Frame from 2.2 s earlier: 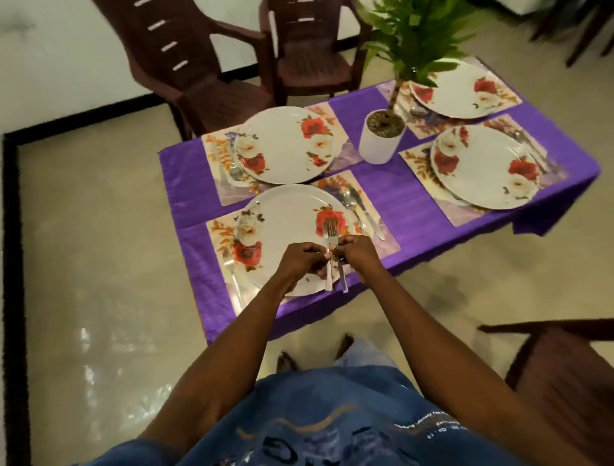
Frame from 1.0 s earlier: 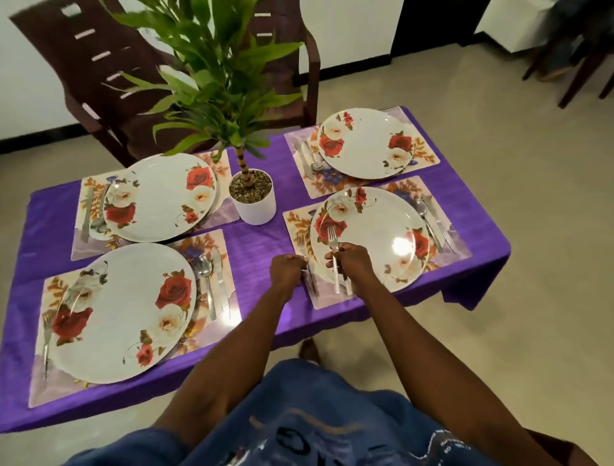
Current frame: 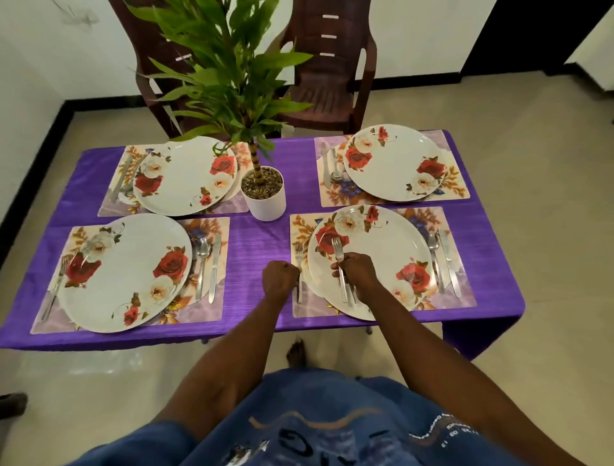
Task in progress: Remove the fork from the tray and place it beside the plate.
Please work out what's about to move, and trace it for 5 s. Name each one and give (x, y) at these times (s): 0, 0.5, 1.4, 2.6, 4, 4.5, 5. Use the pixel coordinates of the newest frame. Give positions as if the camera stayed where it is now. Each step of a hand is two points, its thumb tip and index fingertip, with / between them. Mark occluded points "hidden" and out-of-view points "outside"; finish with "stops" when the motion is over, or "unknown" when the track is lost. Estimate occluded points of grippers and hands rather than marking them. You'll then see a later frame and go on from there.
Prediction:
silver fork: (341, 269) (337, 265) (428, 257) (613, 199) (392, 83) (331, 105) (386, 134)
silver fork: (345, 272) (342, 268) (436, 261) outside (400, 70) (331, 90) (371, 134)
left hand: (295, 273)/(298, 278) (298, 266)/(297, 272) (408, 239)/(405, 251) outside (399, 83)/(399, 79) (339, 103)/(338, 98) (387, 127)/(384, 125)
right hand: (341, 266)/(335, 262) (338, 261)/(332, 257) (434, 255)/(432, 252) outside (398, 70)/(399, 70) (333, 92)/(336, 92) (369, 132)/(374, 133)

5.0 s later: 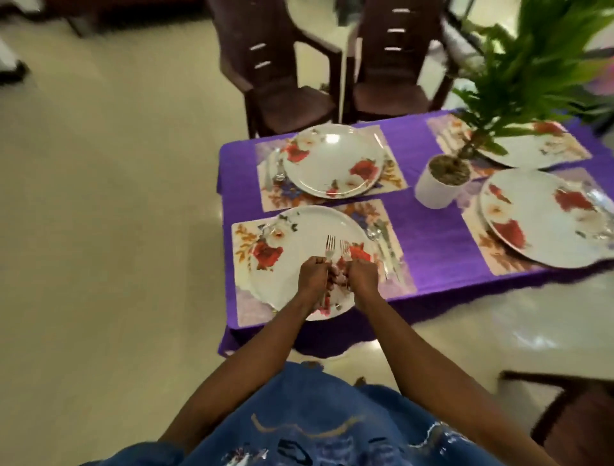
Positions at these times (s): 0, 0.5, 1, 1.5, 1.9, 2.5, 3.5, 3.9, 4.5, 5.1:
silver fork: (328, 258) (253, 271) (244, 285) (244, 288) (244, 283) (244, 283) (244, 283) (244, 283) (244, 283) hidden
silver fork: (346, 259) (314, 260) (309, 264) (308, 270) (311, 265) (413, 259) (489, 222) (471, 232) (479, 231) (480, 227)
left hand: (327, 269)/(332, 269) (255, 271)/(256, 272) (243, 279)/(239, 283) (239, 278)/(236, 280) (228, 269)/(231, 275) (385, 244)/(388, 254) (491, 230)/(492, 228) (474, 233)/(477, 232) (483, 224)/(483, 228) (544, 193)/(536, 195)
right hand: (348, 269)/(342, 265) (315, 261)/(311, 263) (310, 263)/(307, 268) (307, 267)/(305, 272) (309, 258)/(305, 264) (419, 256)/(420, 252) (521, 213)/(520, 213) (527, 209)/(514, 211) (532, 215)/(533, 214) (564, 205)/(556, 205)

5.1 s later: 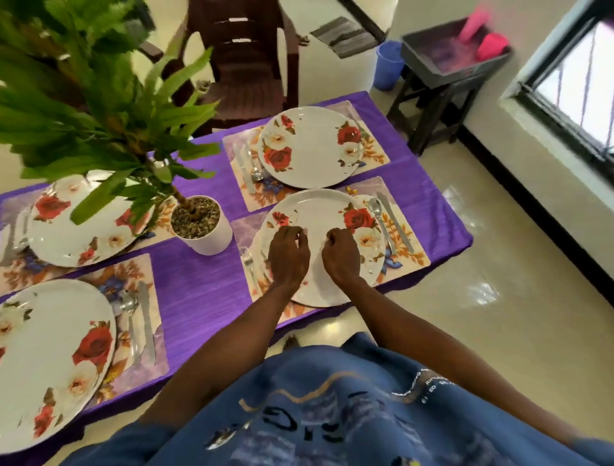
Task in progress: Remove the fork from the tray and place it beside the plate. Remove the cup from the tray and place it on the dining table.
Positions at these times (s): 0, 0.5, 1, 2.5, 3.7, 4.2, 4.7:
pink plastic cup: hidden hidden hidden hidden (479, 15) (479, 0) outside
pink plastic cup: hidden hidden hidden hidden (477, 16) (477, 2) outside
pink plastic cup: hidden hidden hidden hidden (475, 18) (474, 5) outside
pink plastic cup: (473, 25) (473, 25) (473, 25) (473, 25) (471, 24) (471, 11) outside
left hand: (299, 231)/(299, 231) (394, 211)/(397, 204) (514, 205)/(512, 198) (455, 30)/(454, 26) (470, 18)/(472, 17) (472, 2)/(472, 4) outside
right hand: (330, 238)/(328, 236) (431, 217)/(431, 205) (554, 208)/(547, 200) (487, 24)/(486, 24) (478, 20)/(489, 20) (469, 5)/(485, 12) outside

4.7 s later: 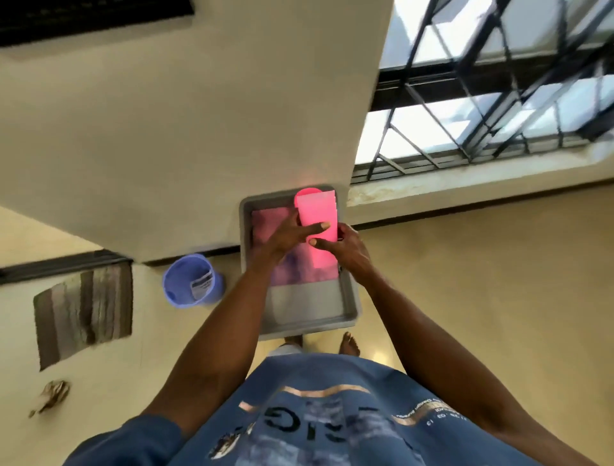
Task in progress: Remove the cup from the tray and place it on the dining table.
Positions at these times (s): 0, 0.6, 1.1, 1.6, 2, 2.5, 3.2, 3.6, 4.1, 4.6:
pink plastic cup: (317, 209) (416, 327) outside outside outside outside outside outside outside outside
pink plastic cup: (318, 220) (402, 334) outside outside outside outside outside outside outside outside
pink plastic cup: (319, 231) (389, 336) outside outside outside outside outside outside outside outside
pink plastic cup: (320, 239) (381, 335) outside outside outside outside outside outside outside outside
left hand: (327, 230)/(318, 213) (411, 354)/(421, 323) outside outside outside outside outside outside outside outside
right hand: (310, 241)/(326, 226) (455, 354)/(457, 349) outside outside outside outside unknown

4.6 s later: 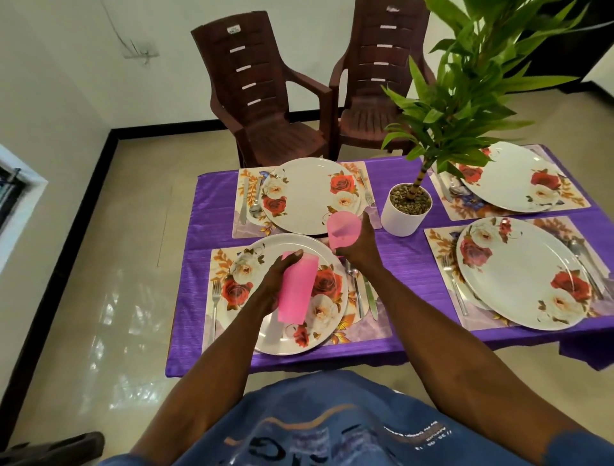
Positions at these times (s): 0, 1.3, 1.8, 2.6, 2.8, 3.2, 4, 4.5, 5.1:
pink plastic cup: (299, 276) (508, 295) (575, 272) (595, 196) (589, 196) (564, 210) stops
pink plastic cup: (297, 286) (513, 310) (584, 284) (574, 235) (565, 234) (556, 239) (563, 242) outside outside
pink plastic cup: (296, 294) (506, 318) (576, 293) (571, 245) (564, 243) (556, 248) (562, 250) outside outside
left hand: (301, 250)/(306, 258) (540, 279)/(524, 293) (597, 252)/(610, 277) (577, 213)/(586, 218) (568, 208)/(569, 215) (556, 211)/(555, 222) (568, 214)/(562, 224) outside outside
right hand: (326, 247)/(361, 219) (536, 276)/(530, 280) outside/(604, 259) outside (600, 196)/outside (576, 214)/(589, 190) (575, 226)/(604, 192) outside outside

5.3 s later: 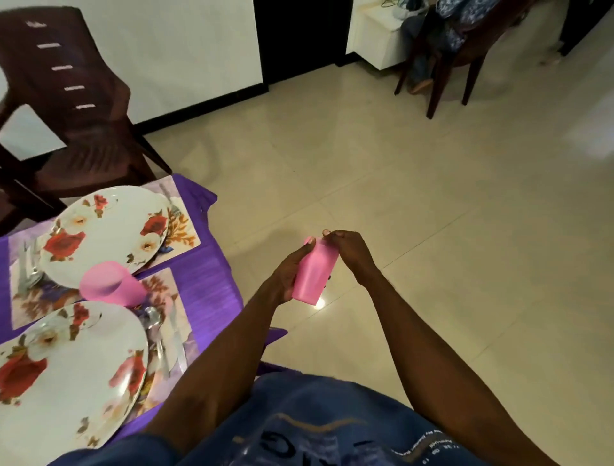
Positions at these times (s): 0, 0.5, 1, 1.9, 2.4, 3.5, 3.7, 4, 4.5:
pink plastic cup: (317, 265) (317, 206) (244, 108) (103, 71) outside outside outside outside outside
pink plastic cup: (313, 276) (314, 221) (245, 137) (128, 94) (21, 147) (56, 214) (61, 213) (65, 219) (67, 229)
left hand: (319, 241)/(328, 259) (316, 191)/(328, 211) (240, 106)/(255, 128) (110, 77)/(113, 88) (9, 134)/(1, 144) (35, 214)/(77, 223) (40, 214)/(83, 222) (43, 220)/(85, 229) (44, 231)/(84, 241)
right hand: (325, 233)/(328, 249) (320, 187)/(318, 193) (250, 105)/(248, 104) (100, 77)/(100, 85) outside outside outside (11, 254)/outside (27, 249)/outside

